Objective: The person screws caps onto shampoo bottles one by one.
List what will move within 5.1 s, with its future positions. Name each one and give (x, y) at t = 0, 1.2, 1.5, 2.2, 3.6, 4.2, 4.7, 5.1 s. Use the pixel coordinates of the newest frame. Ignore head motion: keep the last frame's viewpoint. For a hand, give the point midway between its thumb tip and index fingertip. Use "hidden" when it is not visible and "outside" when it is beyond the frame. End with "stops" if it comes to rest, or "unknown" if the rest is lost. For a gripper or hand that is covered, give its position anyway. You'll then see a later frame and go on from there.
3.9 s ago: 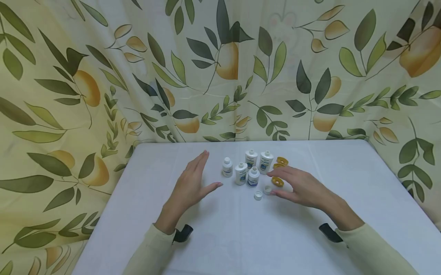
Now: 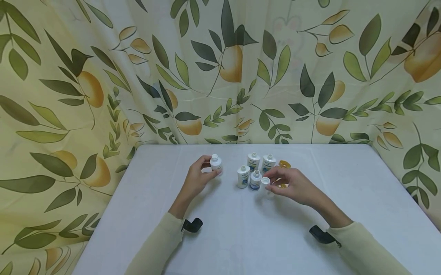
small white bottle: (216, 165) (224, 163) (228, 165) (238, 167) (244, 162) stops
white screw cap: (265, 183) (265, 157) (266, 155) (258, 150) (247, 146) (249, 149) (247, 148) (245, 148)
left hand: (226, 165) (233, 163) (236, 165) (247, 166) (253, 160) stops
right hand: (272, 184) (275, 158) (272, 156) (267, 151) (255, 147) stops

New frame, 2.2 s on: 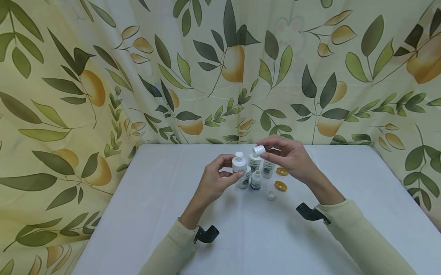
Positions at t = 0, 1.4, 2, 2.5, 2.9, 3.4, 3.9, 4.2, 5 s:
white screw cap: (259, 150) (248, 146) (250, 149) (248, 148) stops
right hand: (268, 151) (257, 147) (258, 149) (256, 150) (256, 149) (252, 151) (253, 150) (254, 149) (250, 151)

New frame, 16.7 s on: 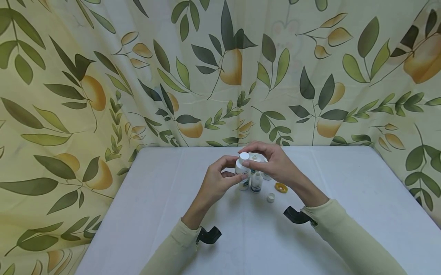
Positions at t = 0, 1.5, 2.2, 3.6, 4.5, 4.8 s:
small white bottle: (243, 169) (239, 170) (234, 173) (214, 190) (204, 198) (203, 198)
white screw cap: (244, 157) (241, 161) (234, 168) (213, 183) (203, 189) (200, 189)
left hand: (251, 168) (249, 169) (244, 172) (224, 187) (213, 194) (211, 195)
right hand: (250, 159) (248, 162) (241, 168) (220, 183) (210, 188) (208, 189)

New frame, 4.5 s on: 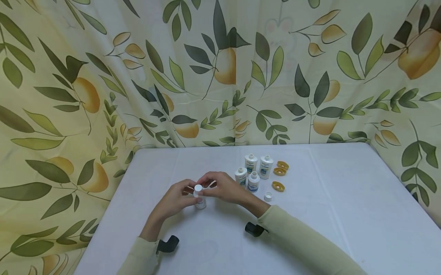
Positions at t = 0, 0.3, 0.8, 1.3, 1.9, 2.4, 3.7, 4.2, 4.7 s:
left hand: (209, 194) (207, 195) (206, 197) (206, 197) (207, 195) (214, 184) (250, 178) (260, 182) (264, 183)
right hand: (206, 189) (204, 190) (201, 192) (202, 191) (203, 190) (212, 184) (261, 183) (267, 185) (271, 185)

